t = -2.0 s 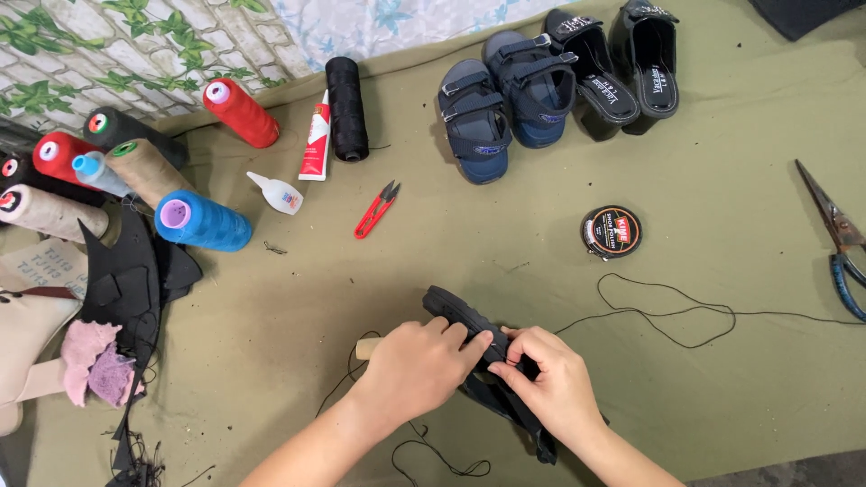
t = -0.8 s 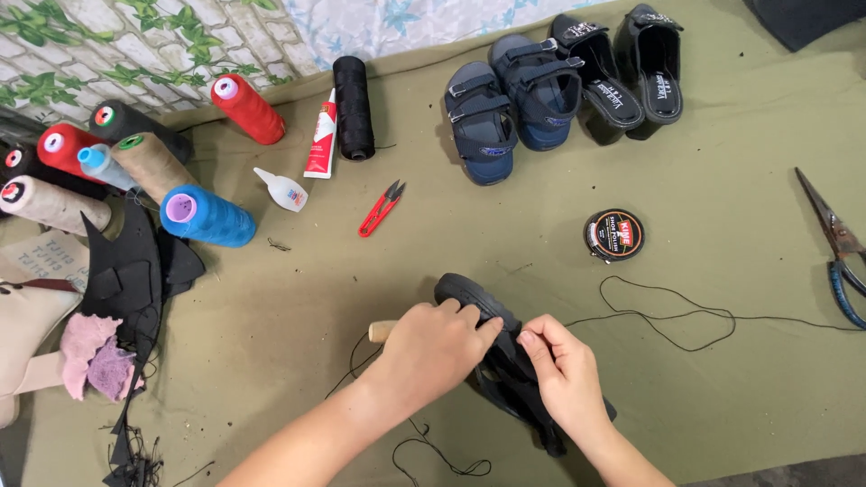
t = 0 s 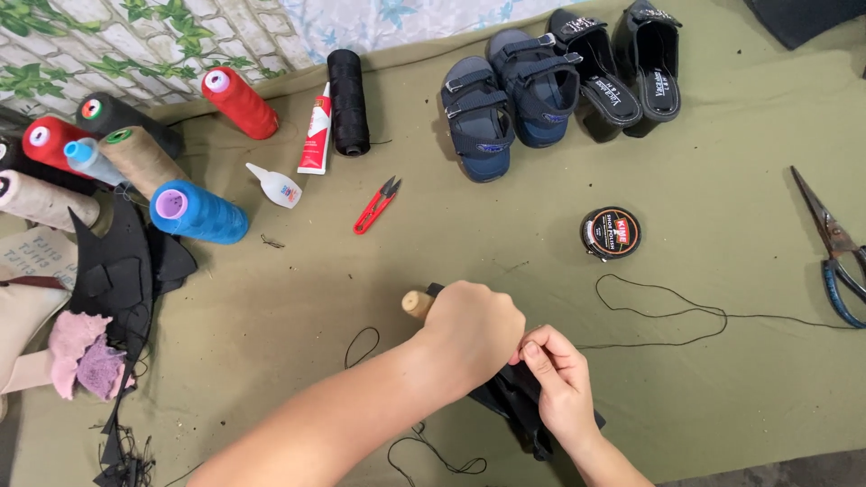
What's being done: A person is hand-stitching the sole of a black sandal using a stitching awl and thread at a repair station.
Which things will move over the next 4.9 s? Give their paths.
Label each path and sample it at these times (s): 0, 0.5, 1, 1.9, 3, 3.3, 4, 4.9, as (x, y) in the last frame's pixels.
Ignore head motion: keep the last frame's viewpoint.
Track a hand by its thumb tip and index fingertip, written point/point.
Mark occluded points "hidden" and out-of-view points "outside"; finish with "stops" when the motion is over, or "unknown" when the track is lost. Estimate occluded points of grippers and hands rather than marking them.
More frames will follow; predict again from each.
black sandal: (511, 386) (502, 375) (507, 364) (504, 367) stops
wooden-handled stitching awl: (422, 307) (404, 289) (378, 349) (376, 391) (384, 385) (378, 404) (380, 369) (466, 345)
left hand: (463, 339)/(480, 358) (453, 315)/(463, 333) (435, 349)/(454, 355) (430, 365)/(473, 332) (459, 343)/(466, 348) (438, 370)/(464, 344) (451, 343)/(466, 340) (450, 362)/(460, 341)
right hand: (528, 342)/(518, 362) (533, 322)/(524, 342) (538, 325)/(533, 338) (529, 331)/(525, 344) (522, 336)/(520, 348) (522, 338)/(519, 349) (504, 349)/(511, 349) (518, 338)/(526, 337)

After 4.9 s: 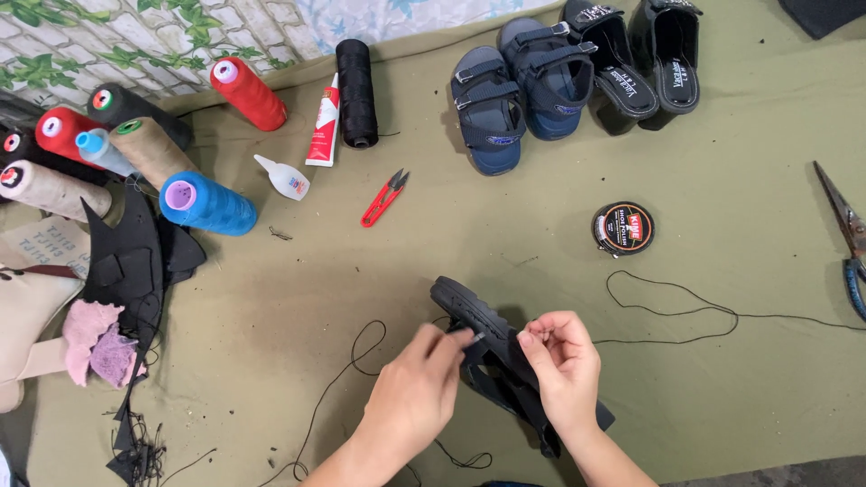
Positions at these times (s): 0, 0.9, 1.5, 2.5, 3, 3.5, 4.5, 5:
black sandal: (506, 365) (500, 372) (520, 382) (526, 389) (508, 380) (504, 362) (502, 353) (495, 368)
wooden-handled stitching awl: (471, 341) (468, 332) (498, 355) (503, 392) (446, 415) (407, 432) (411, 357) (417, 363)
long black stitching thread: (609, 341) (612, 344) (624, 347) (633, 345) (614, 345) (612, 340) (608, 327) (606, 332)
left hand: (455, 358)/(466, 336) (481, 343)/(471, 301) (504, 364)/(490, 318) (514, 378)/(504, 337) (468, 354)/(462, 316) (438, 370)/(444, 373) (406, 305)/(410, 320) (406, 319)/(415, 330)
right hand: (524, 335)/(533, 334) (515, 353)/(514, 342) (544, 368)/(542, 372) (557, 370)/(560, 369) (507, 352)/(497, 346) (512, 331)/(507, 333) (510, 328)/(514, 325) (513, 350)/(510, 339)

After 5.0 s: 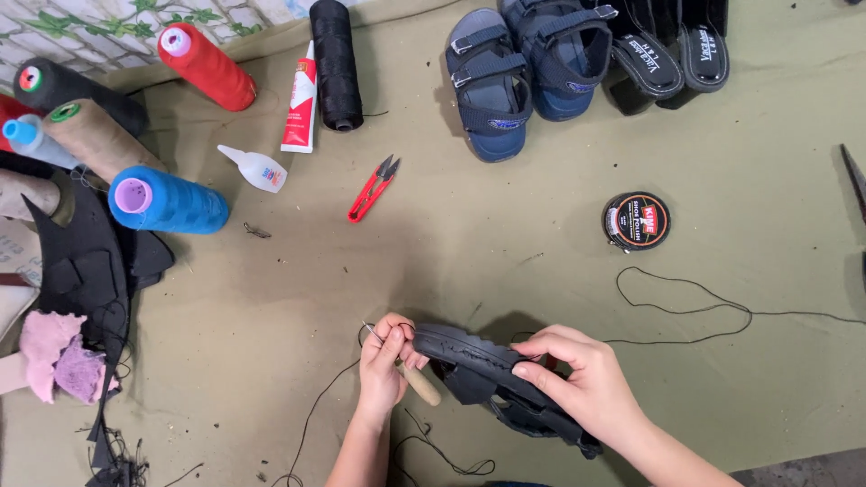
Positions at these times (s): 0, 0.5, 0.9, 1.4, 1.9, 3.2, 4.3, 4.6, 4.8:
wooden-handled stitching awl: (413, 376) (415, 378) (421, 383) (422, 382) (415, 385) (393, 383) (388, 376) (387, 371) (392, 367)
left hand: (400, 328)/(409, 339) (396, 332)/(416, 315) (432, 371)/(433, 331) (424, 371)/(429, 332) (428, 372)/(428, 332) (400, 334)/(422, 318) (386, 321)/(406, 304) (384, 315)/(402, 298) (382, 312)/(399, 294)
right hand: (519, 369)/(515, 355) (531, 362)/(547, 381) (546, 351)/(548, 388) (561, 320)/(566, 356) (556, 313)/(570, 350) (505, 376)/(496, 354) (511, 365)/(500, 350) stops

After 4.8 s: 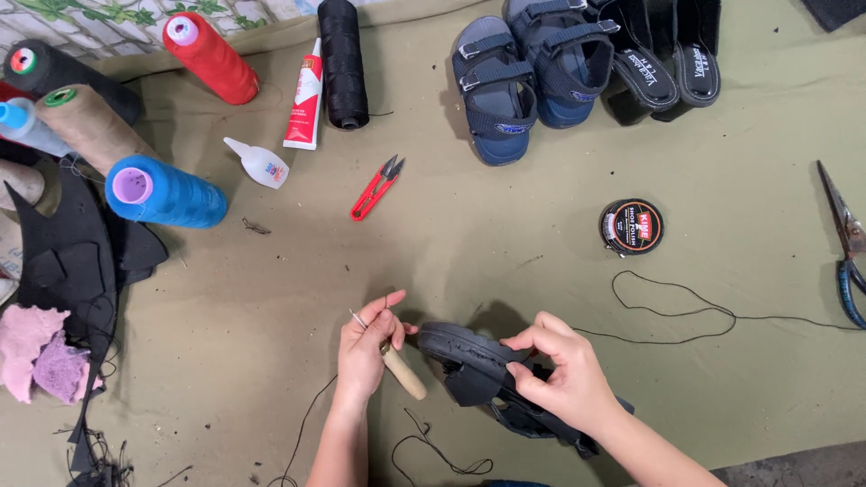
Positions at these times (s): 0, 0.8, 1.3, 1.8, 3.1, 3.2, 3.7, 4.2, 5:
black sandal: (503, 383) (501, 404) (502, 427) (505, 437) (519, 413) (518, 413) (508, 413) (516, 414) (533, 413)
wooden-handled stitching awl: (396, 365) (357, 374) hidden hidden hidden hidden hidden hidden (311, 389)
long black stitching thread: (606, 335) (609, 343) (630, 364) (652, 383) (638, 359) stops
left hand: (387, 310)/(403, 292) (347, 312)/(357, 291) (432, 400)/(458, 367) (426, 405)/(450, 381) (443, 404)/(446, 380) (445, 405)/(446, 379) (451, 411)/(451, 388) (439, 414)/(443, 372) (249, 409)/(290, 385)
right hand: (513, 365)/(505, 350) (526, 370)/(495, 368) (519, 424)/(506, 387) (540, 431)/(551, 441) (607, 411)/(604, 384) (538, 412)/(526, 380) (509, 408)/(491, 377) (486, 423)/(509, 402) (496, 415)/(501, 389)

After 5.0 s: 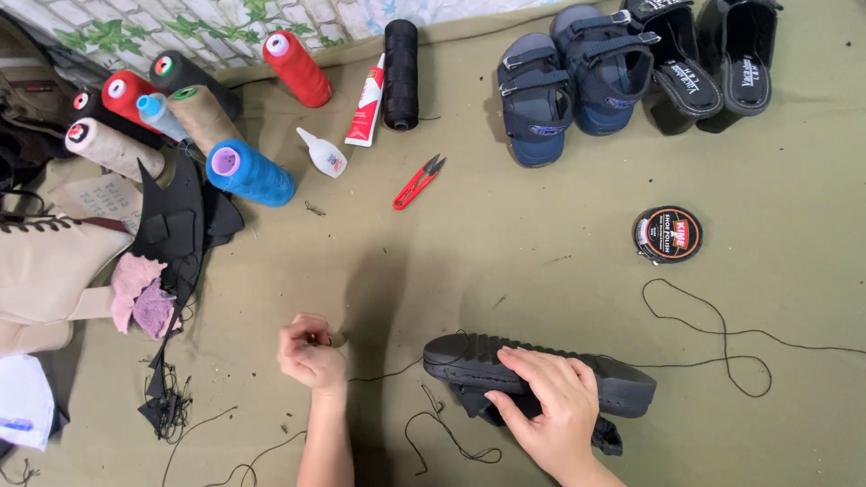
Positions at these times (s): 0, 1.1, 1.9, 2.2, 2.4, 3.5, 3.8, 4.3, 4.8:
wooden-handled stitching awl: (336, 340) (464, 379) (472, 374) (471, 372) (471, 371) (438, 360) (449, 350) (430, 361) (423, 367)
left hand: (283, 343)/(320, 334) (413, 388)/(456, 365) (416, 379)/(463, 361) (418, 378)/(460, 360) (420, 376)/(461, 359) (426, 365)/(442, 331) (465, 376)/(466, 335) (463, 384)/(465, 343) (459, 381)/(461, 343)
right hand: (494, 382)/(501, 358) (480, 379)/(500, 354) (481, 375)/(499, 351) (479, 375)/(500, 350) (479, 374)/(500, 349) (480, 370)/(501, 339) (491, 380)/(500, 340) (504, 382)/(507, 351) (534, 368)/(532, 372)

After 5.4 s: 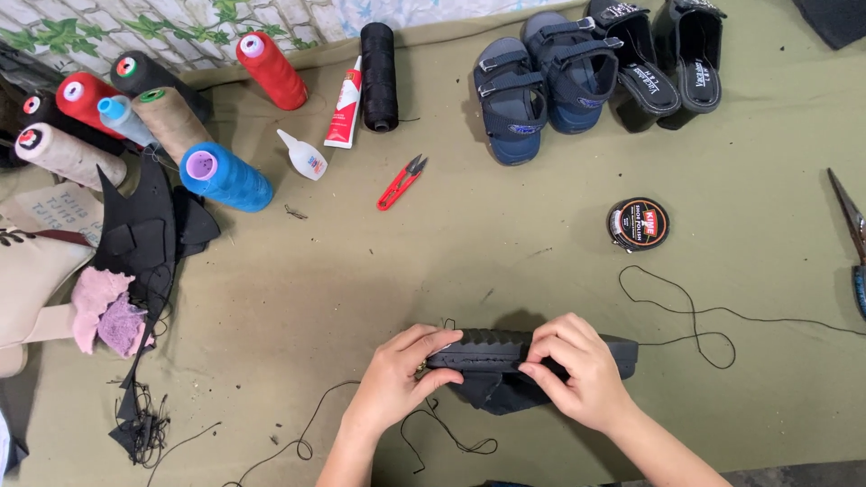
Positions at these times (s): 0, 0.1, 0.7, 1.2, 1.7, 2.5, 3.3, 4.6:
black sandal: (517, 365) (517, 366) (516, 364) (517, 364) (513, 353) (510, 340) (490, 338) (461, 342)
wooden-handled stitching awl: (424, 364) (423, 365) (419, 366) (420, 366) (435, 331) (455, 287) (440, 282) (423, 337)
left hand: (461, 376)/(459, 339) (460, 375)/(457, 338) (460, 374)/(457, 337) (459, 375)/(456, 337) (450, 351)/(447, 314) (457, 314)/(446, 275) (440, 294)/(439, 291) (406, 363)/(424, 327)
right hand: (524, 360)/(537, 365) (534, 362)/(544, 372) (548, 359)/(521, 366) (549, 361)/(520, 366) (524, 348)/(514, 341) (525, 325)/(525, 315) (515, 356)/(508, 316) (467, 339)/(462, 313)

